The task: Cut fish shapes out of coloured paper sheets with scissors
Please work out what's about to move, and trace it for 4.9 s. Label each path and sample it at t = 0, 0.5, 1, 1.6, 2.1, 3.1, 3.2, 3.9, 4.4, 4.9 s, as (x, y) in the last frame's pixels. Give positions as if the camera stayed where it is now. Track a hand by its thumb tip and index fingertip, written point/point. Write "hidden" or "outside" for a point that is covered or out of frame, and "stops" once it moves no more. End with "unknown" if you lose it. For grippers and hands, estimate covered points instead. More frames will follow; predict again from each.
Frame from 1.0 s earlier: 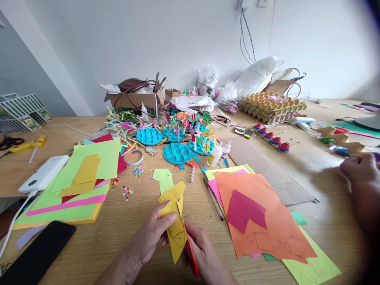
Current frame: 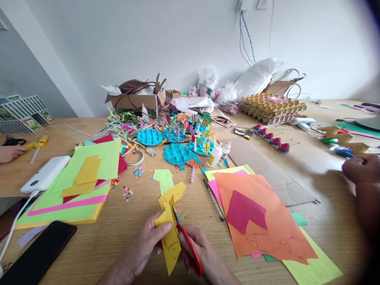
red-handled scissors: (186, 240) (184, 237) (184, 209) (178, 211) (173, 218) (195, 203) (194, 203) (183, 216) (197, 203) (191, 207)
yellow paper piece with fish drawing: (169, 242) (159, 237) (142, 228) (139, 234) (135, 234) (144, 223) (141, 217) (159, 228) (173, 192) (173, 192)
yellow paper offcut with fish drawing: hidden (169, 219) (164, 222) (162, 218) (163, 224) (171, 205) (174, 201) (169, 214) (175, 193) (175, 195)
left hand: (175, 222)/(175, 225) (165, 228)/(170, 222) (150, 216)/(156, 211) (142, 222)/(152, 211) (142, 221)/(151, 217) (145, 215)/(155, 212) (144, 207)/(149, 203) (164, 209)/(162, 202) (172, 189)/(175, 179) (166, 199)/(171, 189)
right hand: (179, 229)/(172, 252) (177, 228)/(180, 248) (178, 219)/(175, 212) (170, 220)/(169, 214) (168, 227)/(167, 222) (178, 211)/(184, 201) (179, 208)/(186, 199) (169, 222)/(175, 212) (188, 199)/(190, 202) (181, 206)/(183, 207)

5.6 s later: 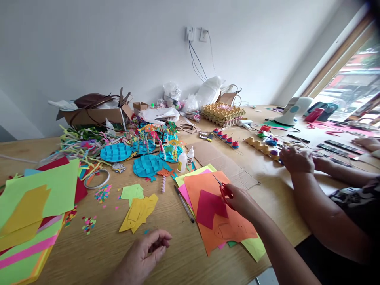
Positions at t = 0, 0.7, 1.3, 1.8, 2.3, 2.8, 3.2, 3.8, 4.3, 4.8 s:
red-handled scissors: (224, 190) (220, 193) (214, 207) (184, 204) (170, 200) (159, 201) (161, 204) (156, 214) (159, 214) (158, 211)
dark red L-shaped paper: (211, 207) (207, 204) (185, 218) (153, 229) (145, 214) (140, 227) (130, 212) (129, 210) (129, 214) (129, 213)
left hand: (165, 249)/(172, 243) (165, 245)/(168, 239) (152, 223)/(155, 202) (151, 216)/(154, 217) (137, 211)/(143, 202) (136, 225)/(139, 225) (125, 211)/(127, 205) (125, 212)/(126, 206) (114, 213)/(121, 212) (129, 222)/(126, 229)
right hand: (228, 199)/(225, 197) (222, 197)/(226, 199) (208, 216)/(213, 212) (180, 213)/(185, 209) (162, 205)/(169, 200) (159, 203)/(159, 199) (159, 200)/(164, 203) (148, 218)/(158, 212) (152, 219)/(158, 212) (153, 217)/(159, 210)

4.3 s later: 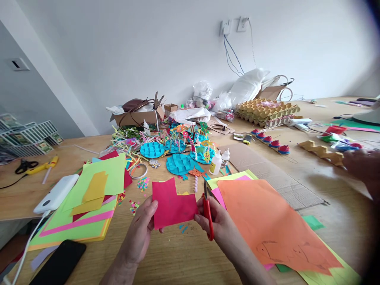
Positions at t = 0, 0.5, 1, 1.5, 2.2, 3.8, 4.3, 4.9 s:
red-handled scissors: (208, 211) (209, 208) (204, 230) (226, 222) (209, 244) stops
dark red L-shaped paper: (172, 206) (172, 205) (170, 247) (169, 258) (169, 263) (176, 236) stops
left hand: (160, 202)/(165, 203) (172, 213)/(168, 219) (164, 224)/(162, 220) (159, 256)/(163, 245) (155, 264)/(161, 257) (145, 237)/(160, 230) (170, 162)/(170, 159) (173, 154)/(173, 151)
right hand: (193, 216)/(197, 211) (194, 214)/(198, 208) (199, 238)/(199, 233) (226, 224)/(226, 229) (217, 250)/(214, 247) (217, 211)/(213, 215) (197, 207)/(195, 213) (201, 207)/(198, 211)

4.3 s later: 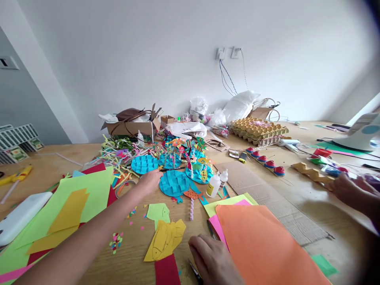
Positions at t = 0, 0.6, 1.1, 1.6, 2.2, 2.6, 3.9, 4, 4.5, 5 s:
dark red L-shaped paper: (167, 272) (167, 272) (167, 272) (167, 272) outside outside outside outside stops
black marker pen: hidden hidden (195, 223) (281, 244) outside outside outside outside outside outside
black marker cap: hidden hidden (168, 224) (149, 280) outside outside outside outside outside outside
left hand: (163, 181)/(164, 177) (168, 171)/(167, 167) (172, 227)/(174, 232) outside outside outside outside outside outside outside
right hand: (193, 246)/(190, 253) (198, 243)/(193, 249) (202, 237)/(194, 219) (283, 234)/(272, 242) outside outside outside outside outside outside

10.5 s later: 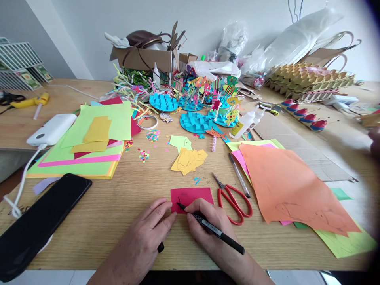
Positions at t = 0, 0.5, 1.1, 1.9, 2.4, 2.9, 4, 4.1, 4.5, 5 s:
dark red L-shaped paper: (193, 200) (193, 200) (193, 200) (193, 200) (193, 200) (193, 200) (188, 204) (186, 204) stops
black marker pen: (211, 227) (211, 227) (210, 226) (210, 226) (280, 261) (277, 259) (218, 222) (217, 227) (223, 251) (239, 239)
black marker cap: (161, 247) (161, 247) (160, 247) (161, 247) (160, 245) outside hidden hidden (160, 282) (160, 279)
left hand: (156, 223)/(178, 212) (156, 223)/(177, 213) (154, 224)/(178, 214) (155, 223)/(178, 214) (153, 223)/(177, 214) (181, 253)/(202, 250) (200, 283)/(211, 260) (191, 277)/(202, 258) (169, 255)/(185, 243) (170, 249)/(183, 237)
right hand: (192, 214)/(188, 219) (191, 213)/(188, 218) (192, 214)/(187, 217) (192, 215)/(187, 219) (248, 237)/(248, 236) (241, 230)/(234, 227) (214, 211)/(201, 206) (212, 215)/(201, 211) (214, 233)/(203, 229) (212, 221)/(207, 222)

